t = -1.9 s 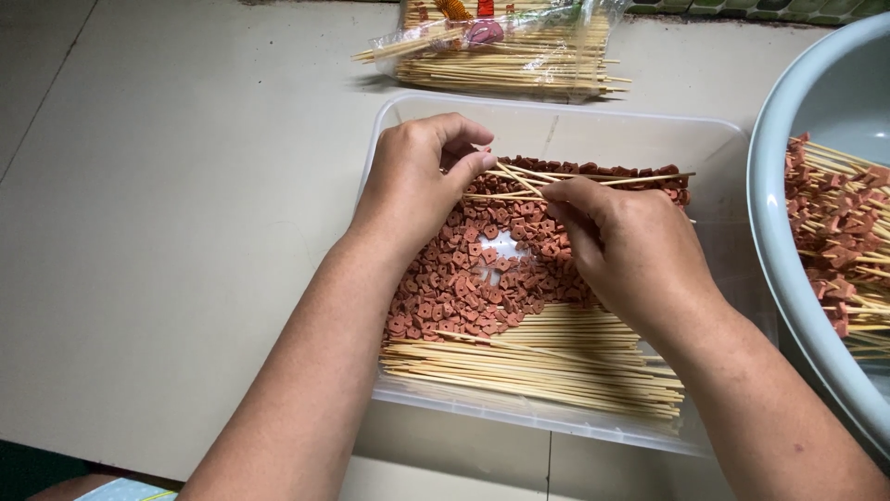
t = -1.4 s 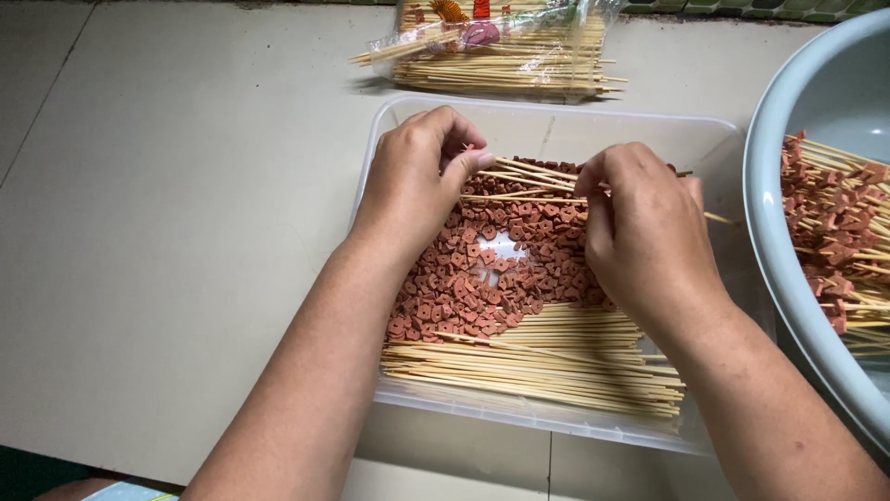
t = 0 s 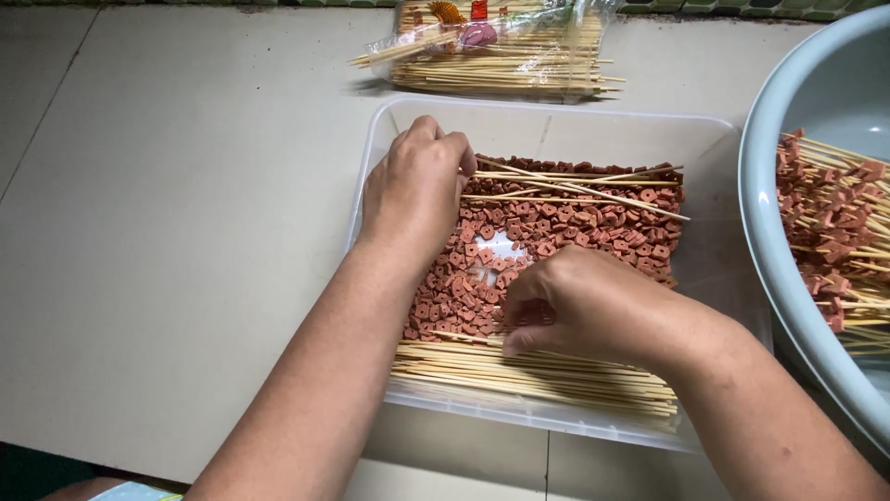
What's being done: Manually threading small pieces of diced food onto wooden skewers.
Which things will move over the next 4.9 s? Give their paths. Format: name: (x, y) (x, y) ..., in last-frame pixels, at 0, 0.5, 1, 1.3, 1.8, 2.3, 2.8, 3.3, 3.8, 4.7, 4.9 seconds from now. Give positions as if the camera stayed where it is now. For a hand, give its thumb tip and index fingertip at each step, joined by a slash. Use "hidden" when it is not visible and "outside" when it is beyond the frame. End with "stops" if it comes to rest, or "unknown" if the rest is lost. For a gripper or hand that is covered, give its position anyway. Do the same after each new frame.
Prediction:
left hand: (451, 176)/(459, 176) (529, 275)/(532, 264) (525, 287)/(527, 282) (519, 293)/(524, 292) (482, 345)/(504, 318) (472, 360)/(485, 316) (483, 340)/(482, 307) (481, 332)/(477, 319) (480, 332)/(480, 320) (470, 346)/(482, 320) (491, 278)/(496, 278)
right hand: (514, 360)/(506, 337) (523, 377)/(527, 355) (530, 376)/(537, 368) (530, 379)/(541, 375) (532, 382)/(535, 381) (531, 390)/(536, 388) (536, 388)/(542, 389) (537, 389)/(544, 390) (536, 389)/(543, 391) (536, 388)/(541, 390) (527, 383)/(531, 387)

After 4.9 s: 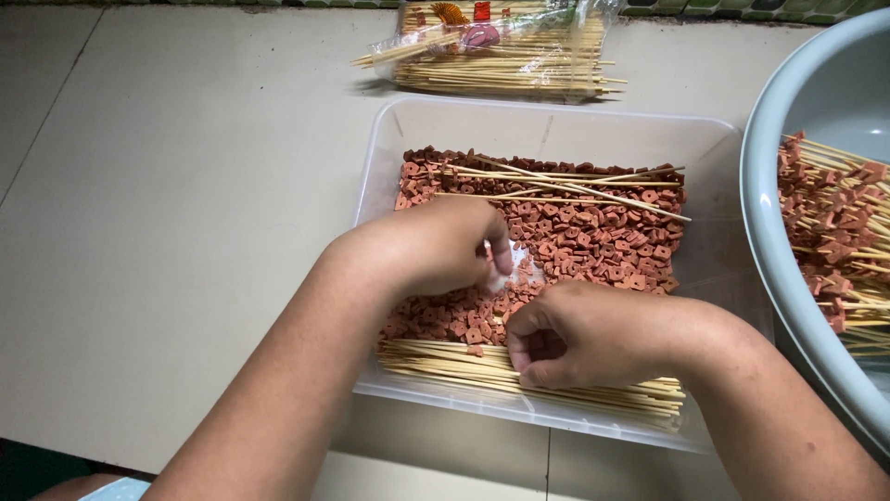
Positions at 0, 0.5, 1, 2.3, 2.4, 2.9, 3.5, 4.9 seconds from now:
wooden skewer: hidden (553, 286) (556, 229) (558, 229) (558, 230) (561, 232) (565, 237) (585, 192)
small reddish diced food piece: (488, 252) (471, 196) (455, 142) (461, 146) (463, 149) (475, 145) (485, 151) hidden
left hand: (492, 277)/(496, 277) (465, 157)/(498, 160) (444, 141)/(464, 133) (461, 150)/(466, 137) (462, 153)/(467, 138) (471, 153)/(472, 146) (476, 164)/(483, 148) (461, 127)/(452, 102)
right hand: (527, 383)/(531, 387) (520, 281)/(504, 276) (548, 225)/(522, 192) (551, 229)/(525, 197) (551, 229)/(525, 197) (552, 228)/(526, 191) (561, 227)/(532, 189) (589, 208)/(563, 198)

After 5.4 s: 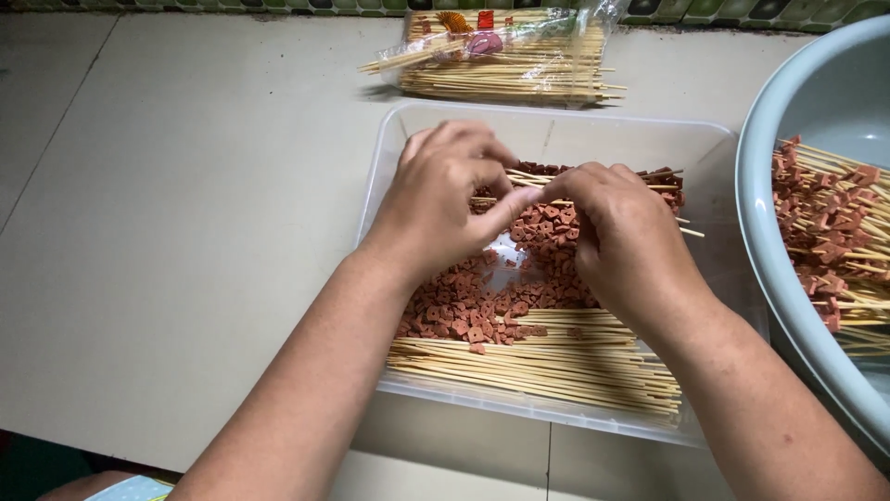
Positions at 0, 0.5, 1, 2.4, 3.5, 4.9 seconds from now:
wooden skewer: (584, 199) (565, 176) (557, 174) stops
left hand: (530, 199)/(504, 208) (495, 199)/(492, 175) (482, 202)/(481, 181) (513, 285)/(504, 271) (519, 268)/(516, 261) (493, 301)/(511, 307)
right hand: (592, 220)/(546, 206) (583, 222)/(572, 189) (579, 228)/(578, 181) (535, 397)/(543, 383) (541, 382)/(553, 386) (542, 381)/(554, 382)

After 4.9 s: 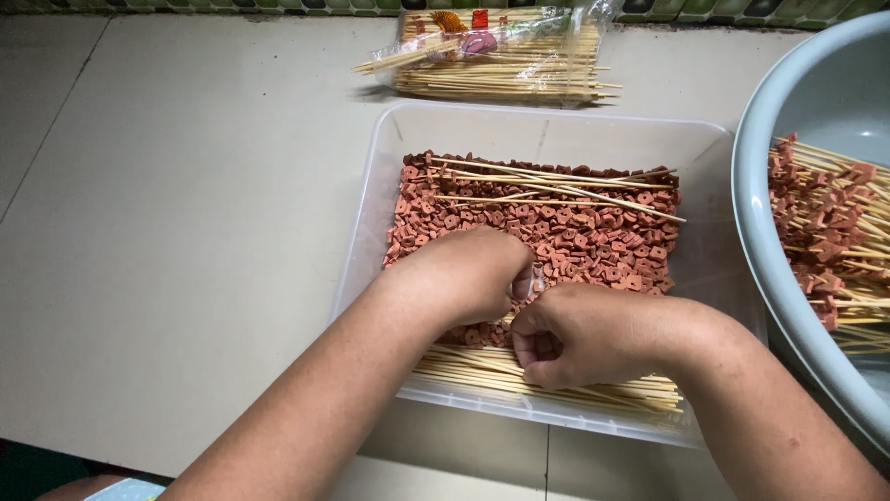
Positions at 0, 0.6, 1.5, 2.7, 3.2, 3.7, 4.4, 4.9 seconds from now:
wooden skewer: hidden hidden (524, 335) (579, 200) (566, 201) (576, 205) (589, 223) (566, 178)
small reddish diced food piece: hidden hidden (501, 233) (451, 123) (443, 129) (448, 131) hidden hidden
left hand: (490, 305)/(507, 310) (491, 289)/(494, 298) (485, 237)/(495, 234) (437, 127)/(451, 113) (433, 136)/(444, 121) (441, 137)/(447, 122) (496, 204)/(507, 193) (458, 188)/(489, 186)
right hand: (540, 384)/(551, 385) (537, 380)/(552, 385) (527, 341)/(532, 347) (583, 208)/(557, 197) (580, 226)/(533, 177) (581, 225)/(535, 176) (568, 221)/(567, 199) (583, 241)/(573, 186)

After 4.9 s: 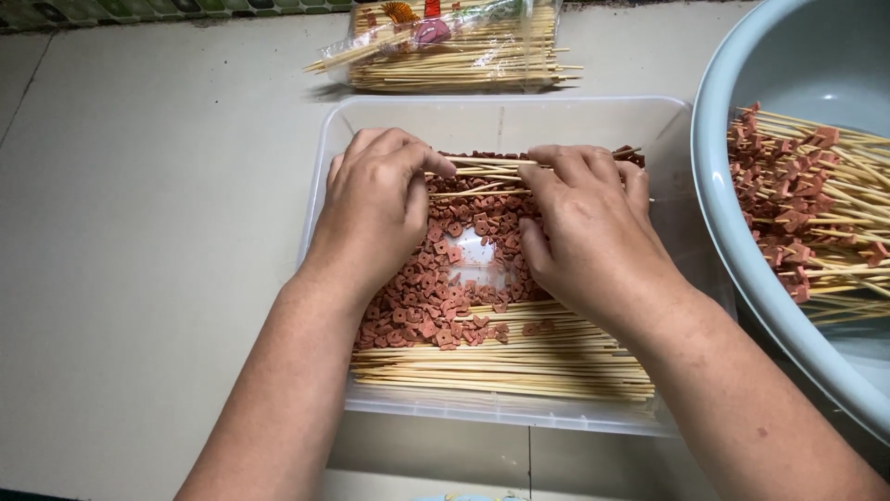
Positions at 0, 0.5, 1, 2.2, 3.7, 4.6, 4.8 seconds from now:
left hand: (412, 182)/(443, 178) (456, 204)/(455, 199) (485, 305)/(492, 289) (476, 323)/(478, 310) (494, 285)/(516, 254) (494, 287)/(505, 276) (483, 269)/(498, 262)
right hand: (541, 229)/(529, 173) (496, 292)/(488, 290) (526, 386)/(509, 362) (525, 379)/(527, 379) (510, 383)/(527, 379) (512, 369)/(517, 370) (503, 346)/(500, 353)

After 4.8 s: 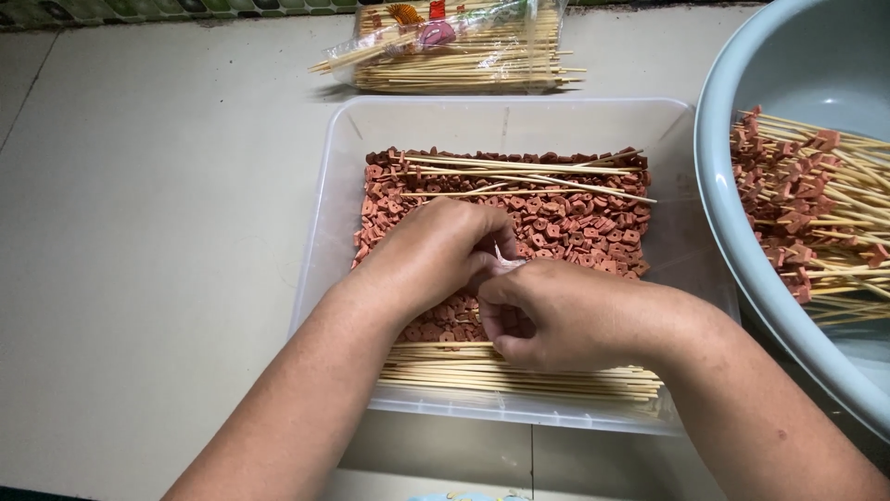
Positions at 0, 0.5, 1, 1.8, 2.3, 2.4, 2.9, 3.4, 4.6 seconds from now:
wooden skewer: hidden (513, 335) (514, 335) (513, 333) (513, 332) (509, 325) (524, 233) (521, 176) (511, 178)
small reddish diced food piece: hidden hidden hidden hidden hidden hidden (428, 166) (386, 97) (380, 99)
left hand: (487, 269)/(501, 262) (488, 288)/(491, 271) (405, 268)/(411, 256) (373, 251)/(399, 256) (381, 258)/(405, 253) (386, 272)/(399, 245) (415, 180)/(428, 166) (385, 104)/(374, 93) (373, 102)/(350, 79)
right hand: (506, 345)/(504, 352) (513, 340)/(505, 349) (509, 340)/(500, 344) (510, 337)/(502, 346) (511, 335)/(503, 344) (509, 326)/(502, 338) (522, 233)/(498, 233) (540, 196)/(510, 181) (532, 201)/(507, 177)

